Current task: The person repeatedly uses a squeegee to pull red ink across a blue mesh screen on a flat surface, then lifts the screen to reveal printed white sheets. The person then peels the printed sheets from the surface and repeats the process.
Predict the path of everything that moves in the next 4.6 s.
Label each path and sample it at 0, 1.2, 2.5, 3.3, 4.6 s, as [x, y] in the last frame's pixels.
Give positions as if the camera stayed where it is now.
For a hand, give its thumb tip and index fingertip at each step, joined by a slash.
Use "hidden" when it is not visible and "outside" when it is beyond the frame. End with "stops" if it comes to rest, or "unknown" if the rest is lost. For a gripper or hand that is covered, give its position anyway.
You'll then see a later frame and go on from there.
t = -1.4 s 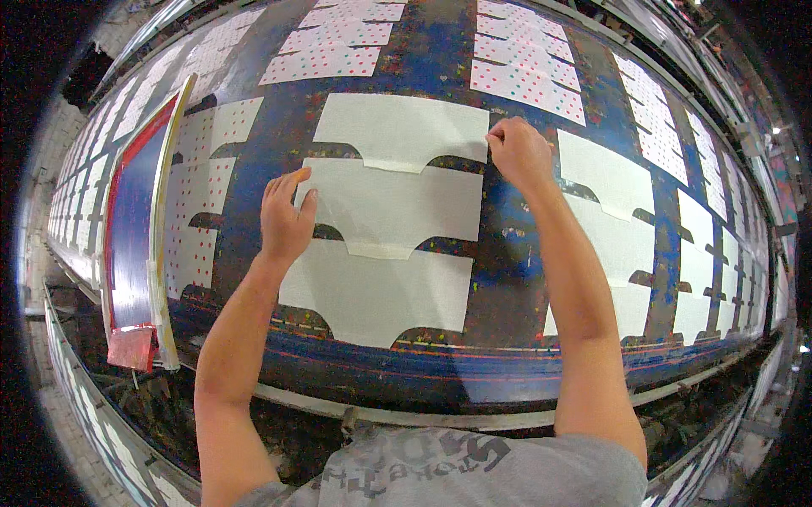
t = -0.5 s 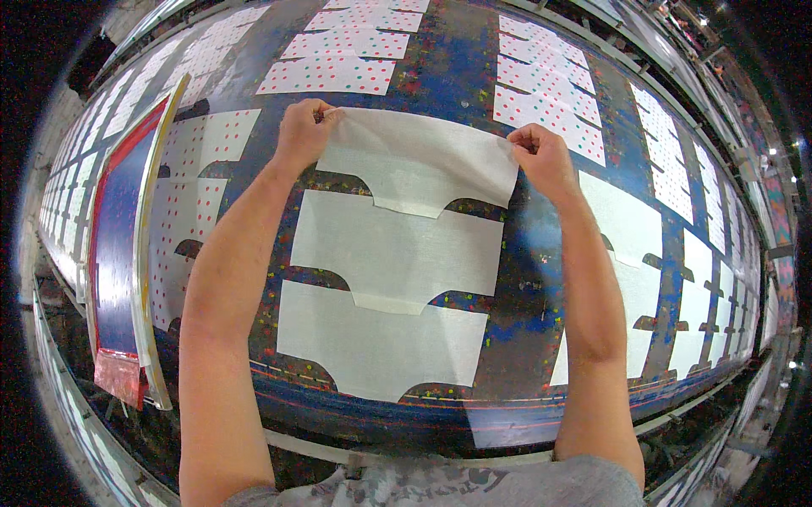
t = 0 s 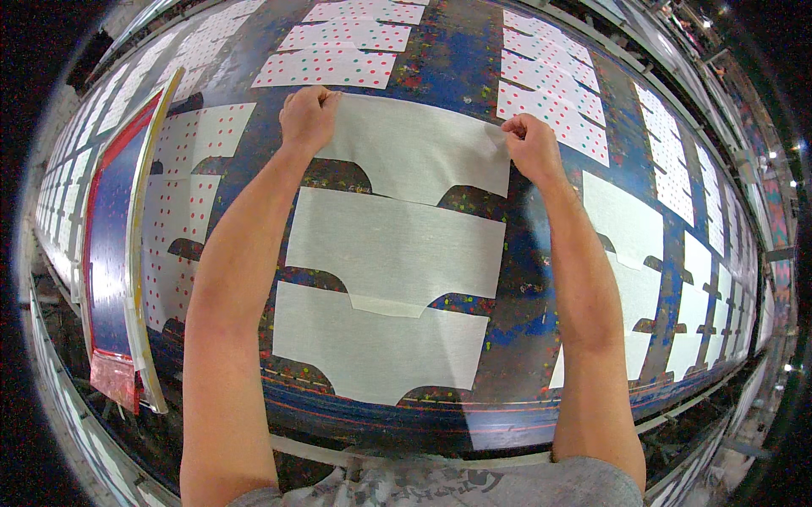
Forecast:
left hand: [336, 95]/[327, 102] [316, 220]/[333, 187] [418, 275]/[405, 209] [480, 272]/[488, 215] [564, 176]/[563, 164]
right hand: [508, 134]/[505, 129] [491, 266]/[491, 258] [493, 215]/[504, 189] [647, 269]/[647, 272] [656, 231]/[657, 231]

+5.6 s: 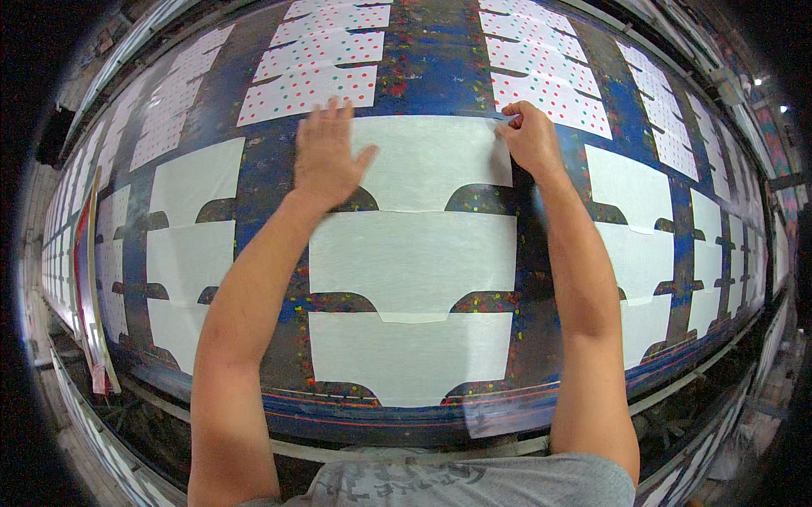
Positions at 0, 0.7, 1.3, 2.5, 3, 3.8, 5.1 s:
white fabric piece: [412, 259] [412, 259] [431, 275] [413, 259] [415, 256] [414, 249] [414, 249]
left hand: [371, 145]/[348, 102] [458, 210]/[464, 153] [336, 225]/[329, 223] [308, 216]/[304, 211] [401, 288]/[383, 221] [408, 348]/[401, 294] [138, 463]/[130, 461]
right hand: [503, 127]/[507, 113] [512, 226]/[525, 216] [543, 262]/[553, 262] [512, 228]/[516, 215] [506, 224]/[513, 208] [528, 340]/[532, 331] [243, 424]/[226, 418]

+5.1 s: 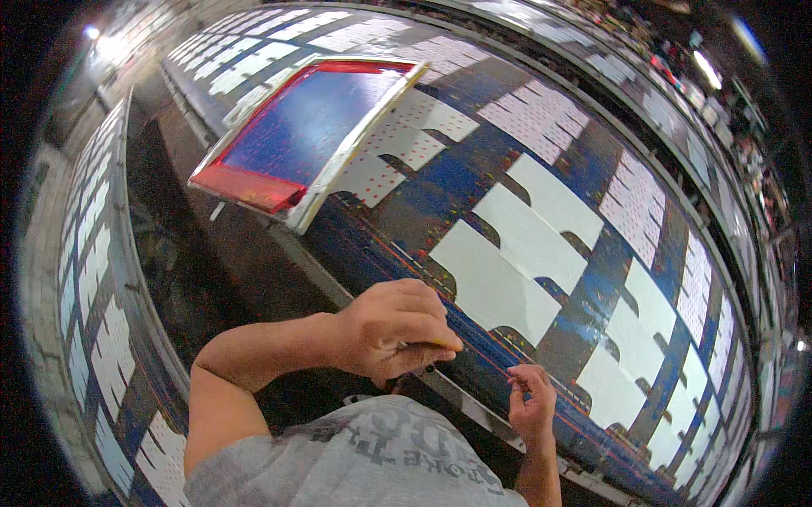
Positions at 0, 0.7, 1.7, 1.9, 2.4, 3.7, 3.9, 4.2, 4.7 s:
screen printing frame with blue mesh: [308, 131] [308, 131] [312, 139] [315, 133] [415, 146] [505, 257] stops
red-inked squeegee: [247, 189] [247, 189] [247, 189] [247, 189] [247, 189] [247, 189] [247, 189] [426, 342] [445, 325]
left hand: [447, 356]/[453, 347] [238, 130]/[235, 115] [237, 126]/[238, 130] [239, 111]/[241, 115] [306, 91]/[308, 99] [402, 177]/[394, 177] [399, 181]/[392, 177] [416, 171]/[413, 161] [434, 169]/[431, 159]
right hand: [518, 384]/[513, 372] [459, 285]/[453, 271] [330, 179]/[352, 175] [336, 181]/[360, 175] [477, 253]/[512, 249] [554, 377]/[572, 369] [530, 381]/[558, 365] [444, 385]/[454, 361] [473, 369]/[474, 340]

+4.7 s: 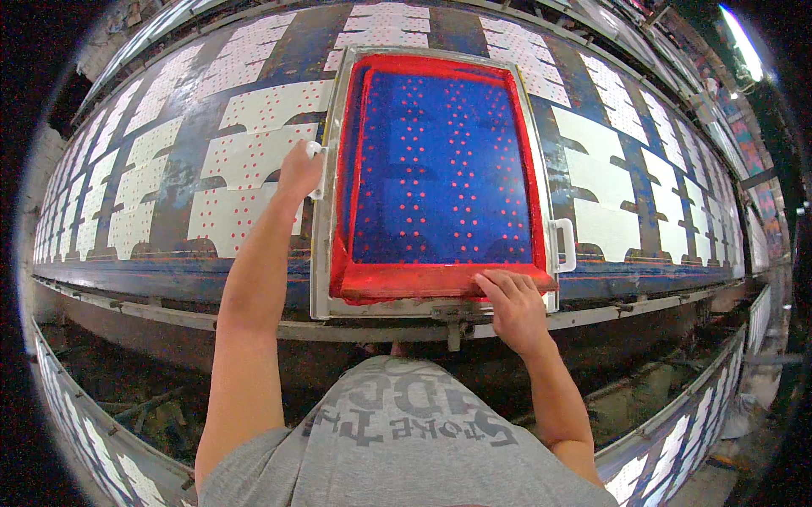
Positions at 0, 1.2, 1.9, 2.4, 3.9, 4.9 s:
red-inked squeegee: [444, 281] [445, 300] [444, 304] [442, 269] [445, 86] [451, 291]
left hand: [321, 151]/[310, 145] [311, 152]/[302, 147] [310, 155]/[303, 152] [319, 152]/[310, 148] [310, 163]/[295, 155] [312, 169]/[301, 164]
right hand: [498, 300]/[482, 277] [453, 306]/[450, 294] [458, 311]/[447, 292] [468, 275]/[449, 253] [454, 85]/[443, 79] [466, 299]/[452, 276]

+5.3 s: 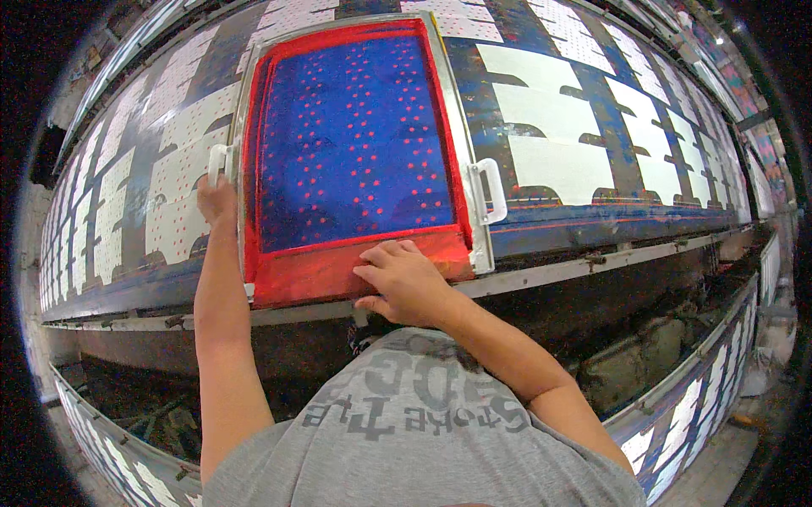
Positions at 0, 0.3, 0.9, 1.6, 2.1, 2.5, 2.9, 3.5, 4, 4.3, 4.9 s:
screen printing frame with blue mesh: [355, 152] [355, 148] [358, 141] [521, 127] [557, 132] [558, 138] [519, 146] [536, 132] [539, 130] [537, 134] [528, 130]
red-inked squeegee: [362, 270] [367, 264] [367, 264] [367, 264] [367, 264] [367, 264] [545, 253] [580, 221] [577, 207] [545, 113] [512, 36]
left hand: [221, 174]/[214, 176] [217, 176]/[210, 182] [211, 184]/[204, 187] [354, 130]/[339, 133] [412, 133]/[403, 135] [406, 137]/[393, 138] [410, 143]/[393, 140] [437, 138]/[418, 121] [439, 133]/[423, 120] [433, 142]/[415, 127] [431, 149]/[411, 135]
right hand: [364, 300]/[361, 263] [483, 206]/[499, 177] [494, 199]/[494, 176] [614, 189]/[613, 179] [637, 196]/[633, 187] [636, 195]/[632, 186] [605, 258]/[600, 239] [595, 226]/[582, 214] [593, 214]/[579, 199] [564, 120]/[549, 109] [531, 42]/[518, 35]

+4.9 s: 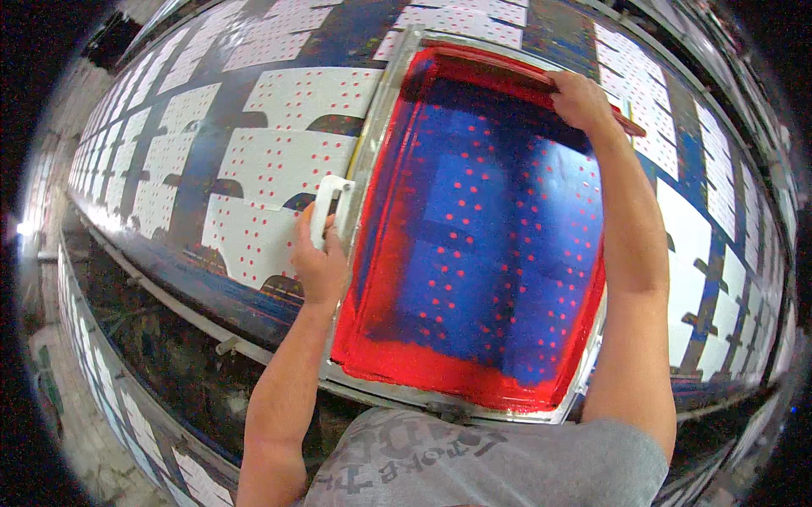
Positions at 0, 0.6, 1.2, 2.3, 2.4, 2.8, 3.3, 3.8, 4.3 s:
screen printing frame with blue mesh: [482, 228] [484, 235] [489, 241] [501, 257] [500, 252] [517, 251] [636, 291] [667, 297] [662, 299]
red-inked squeegee: [533, 80] [519, 161] [472, 347] [459, 386] stops
left hand: [329, 226]/[313, 203] [333, 218]/[320, 199] [340, 203]/[326, 181] [307, 193]/[296, 182] [307, 196]/[296, 187] [307, 191]/[291, 181] [471, 227]/[457, 216] [556, 264]/[546, 257] [555, 267]/[548, 259]
right hand: [559, 96]/[545, 80] [549, 175]/[539, 161] [496, 366]/[484, 345] [584, 362]/[610, 340] [582, 360]/[598, 338] [608, 386]/[623, 360] [667, 369]/[673, 357] [680, 372]/[684, 362] [680, 374]/[687, 362]

